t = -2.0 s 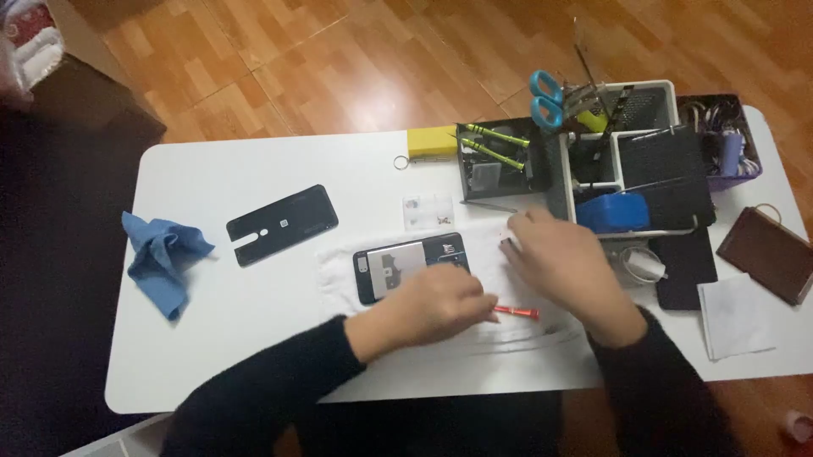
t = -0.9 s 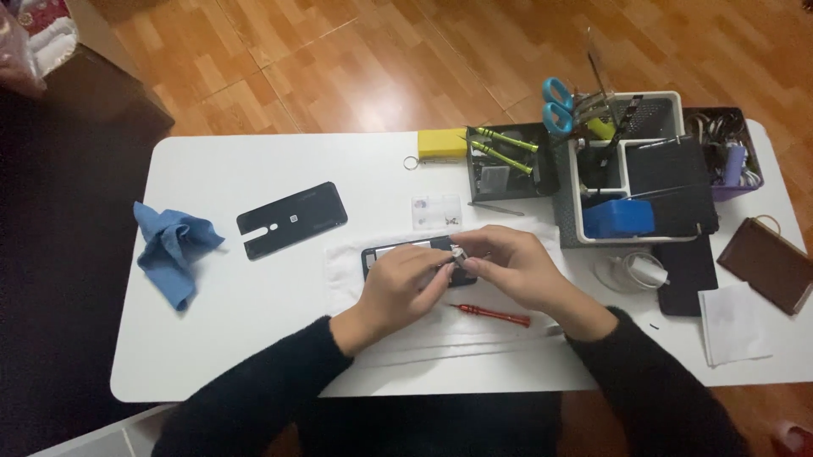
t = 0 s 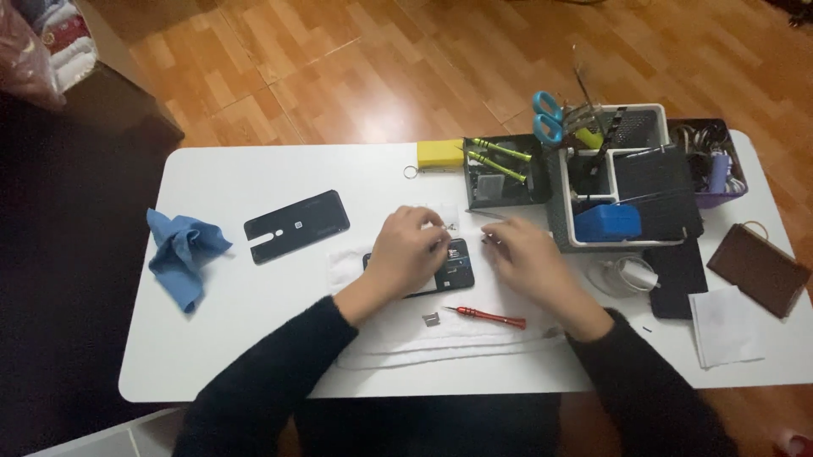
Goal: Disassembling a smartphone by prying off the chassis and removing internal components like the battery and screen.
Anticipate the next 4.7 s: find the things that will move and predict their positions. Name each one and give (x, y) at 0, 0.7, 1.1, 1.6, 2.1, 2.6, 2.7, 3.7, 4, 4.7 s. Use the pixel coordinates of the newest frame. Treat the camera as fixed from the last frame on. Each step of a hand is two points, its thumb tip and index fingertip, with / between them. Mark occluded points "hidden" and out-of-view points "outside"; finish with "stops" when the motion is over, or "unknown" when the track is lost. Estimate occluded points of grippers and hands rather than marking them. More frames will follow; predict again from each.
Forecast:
red screwdriver: (488, 316) (488, 316) (488, 316) (483, 328) (485, 323) (506, 313) stops
metal tweezers: (493, 215) (493, 215) (493, 215) (493, 215) (493, 215) (493, 215) (493, 215) (492, 218) (511, 251) (493, 265)
small gray cylindrical magnet: (488, 239) (493, 243) (489, 248) (485, 255) stops
left hand: (443, 239)/(444, 235) (444, 260)/(443, 247) (449, 292)/(452, 259) stops
right hand: (489, 248)/(480, 230) (493, 254)/(486, 234) (478, 280)/(469, 268) (486, 332)/(483, 315) (492, 325)/(482, 314) (505, 271)/(501, 258) (496, 250)/(493, 239) (489, 226)/(471, 214) (513, 237)/(484, 262) (486, 255)/(479, 262)

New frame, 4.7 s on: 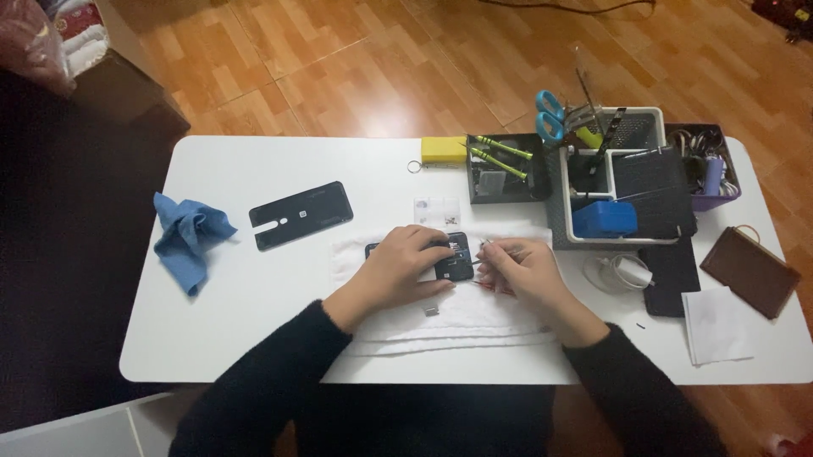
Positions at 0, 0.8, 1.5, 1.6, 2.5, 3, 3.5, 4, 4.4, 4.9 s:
left hand: (449, 283)/(451, 253) (448, 282)/(452, 255) (450, 284)/(459, 272) stops
right hand: (486, 248)/(479, 256) (483, 252)/(479, 259) (477, 265)/(475, 259) stops

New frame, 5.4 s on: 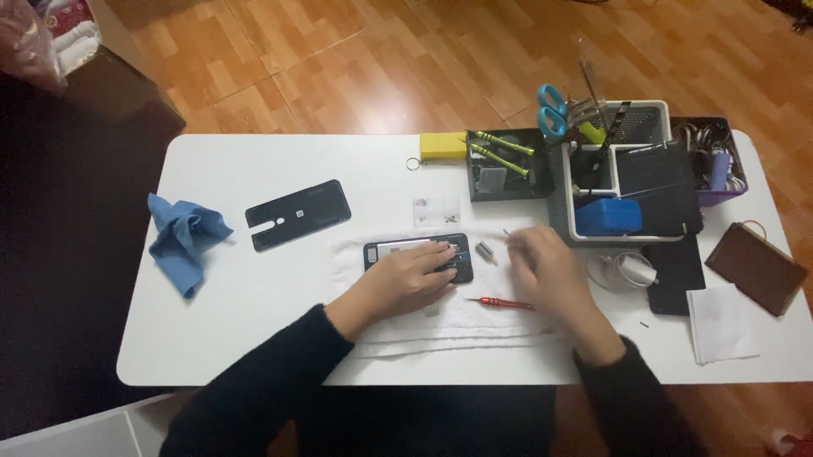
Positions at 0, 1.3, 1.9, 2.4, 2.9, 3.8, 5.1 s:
red screwdriver: (502, 302) (510, 267) (497, 252) (486, 240) (492, 252) (497, 237) (507, 236)
right hand: (513, 253)/(508, 243) (507, 265)/(506, 262) (470, 237)/(477, 245) (463, 241)/(470, 251) (470, 244)/(474, 264) (478, 235)/(470, 259) (486, 234)/(476, 257)

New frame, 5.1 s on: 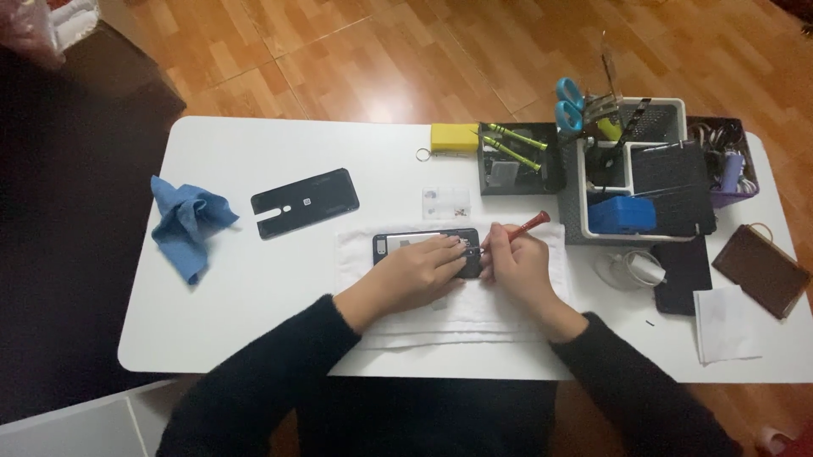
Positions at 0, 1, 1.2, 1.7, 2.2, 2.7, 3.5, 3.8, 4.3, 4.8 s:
red screwdriver: (518, 231) (522, 228) (526, 228) (524, 239) (536, 242) (539, 240) (533, 236) stops
left hand: (464, 280)/(468, 261) (470, 270)/(474, 253) (470, 268)/(474, 260) (388, 220)/(388, 213) (357, 239)/(360, 236) (408, 287)/(407, 228) (418, 294)/(428, 247) (435, 294)/(447, 258) stops
right hand: (496, 229)/(485, 252) (497, 224)/(485, 250) (500, 223)/(487, 251) (520, 247)/(530, 252) (534, 246)/(544, 251) (539, 243)/(546, 247) (464, 290)/(457, 241) (465, 291)/(459, 244) (518, 254)/(524, 245) (517, 252)/(524, 256)

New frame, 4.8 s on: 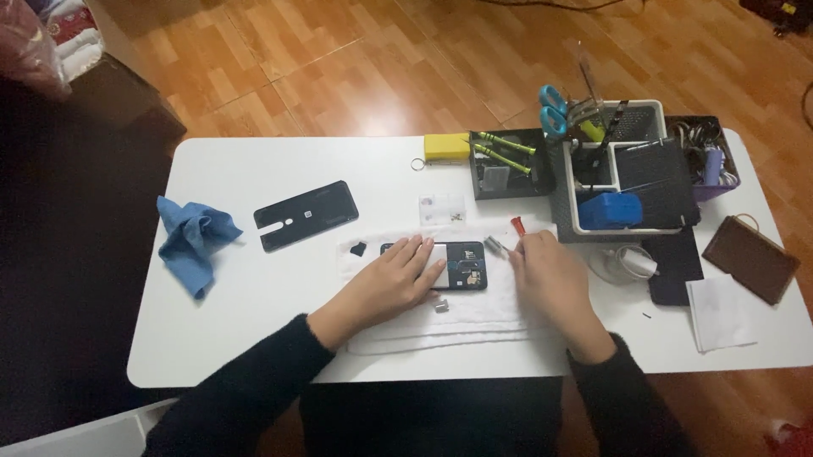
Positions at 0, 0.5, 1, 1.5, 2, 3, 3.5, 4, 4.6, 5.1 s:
metal tweezers: (509, 251) (513, 248) (517, 246) (518, 246) (502, 273) (500, 275) (501, 278) (502, 283) (502, 288) (509, 278)
small gray cylindrical magnet: (493, 244) (493, 244) (510, 227) hidden hidden hidden hidden hidden hidden hidden
left hand: (436, 293)/(444, 261) (436, 292)/(443, 259) (504, 241)/(507, 232) (491, 215)/(492, 217) (482, 296)/(487, 251) (481, 294)/(486, 249) (479, 294)/(486, 250) (483, 291)/(488, 257) (483, 290)/(488, 256) (474, 296)/(478, 249)
right hand: (514, 252)/(520, 256) (522, 261)/(515, 250) (521, 256)/(516, 241) (528, 254)/(522, 247) (509, 271)/(503, 268) (510, 273)/(502, 270) (512, 275)/(503, 271) (512, 277)/(503, 274) (503, 288)/(499, 284) (508, 278)/(509, 274)

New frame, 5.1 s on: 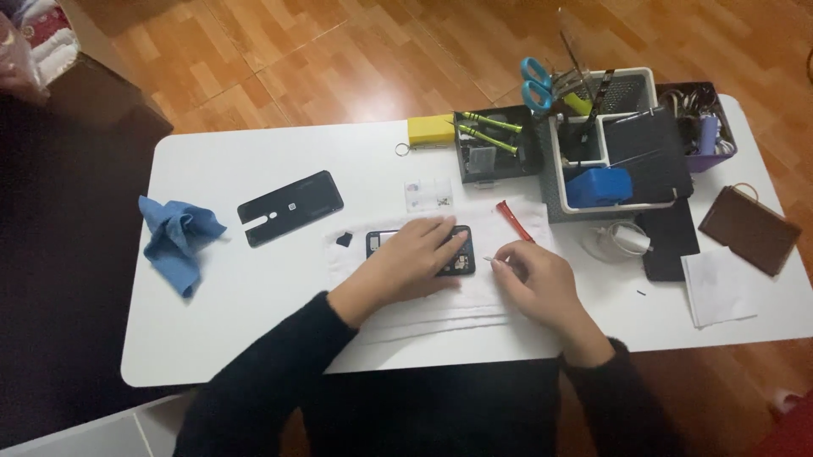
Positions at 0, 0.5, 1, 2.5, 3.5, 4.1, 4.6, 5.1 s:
opened smartphone: (420, 253) (421, 251) (421, 240) (435, 246) stops
metal tweezers: (497, 261) (474, 258) hidden hidden hidden hidden hidden hidden
left hand: (460, 281)/(464, 234) (450, 275)/(455, 238) (410, 250)/(423, 235) (426, 254)/(428, 249) (431, 257)/(434, 250) (432, 261)/(435, 254) (431, 265)/(435, 258) (446, 274)/(446, 256)
right hand: (495, 262)/(497, 258) (472, 271)/(469, 252) (475, 250)/(473, 231) (505, 226)/(494, 209) (469, 256)/(466, 223) (469, 257)/(462, 229) (513, 242)/(508, 227) (461, 267)/(459, 245)

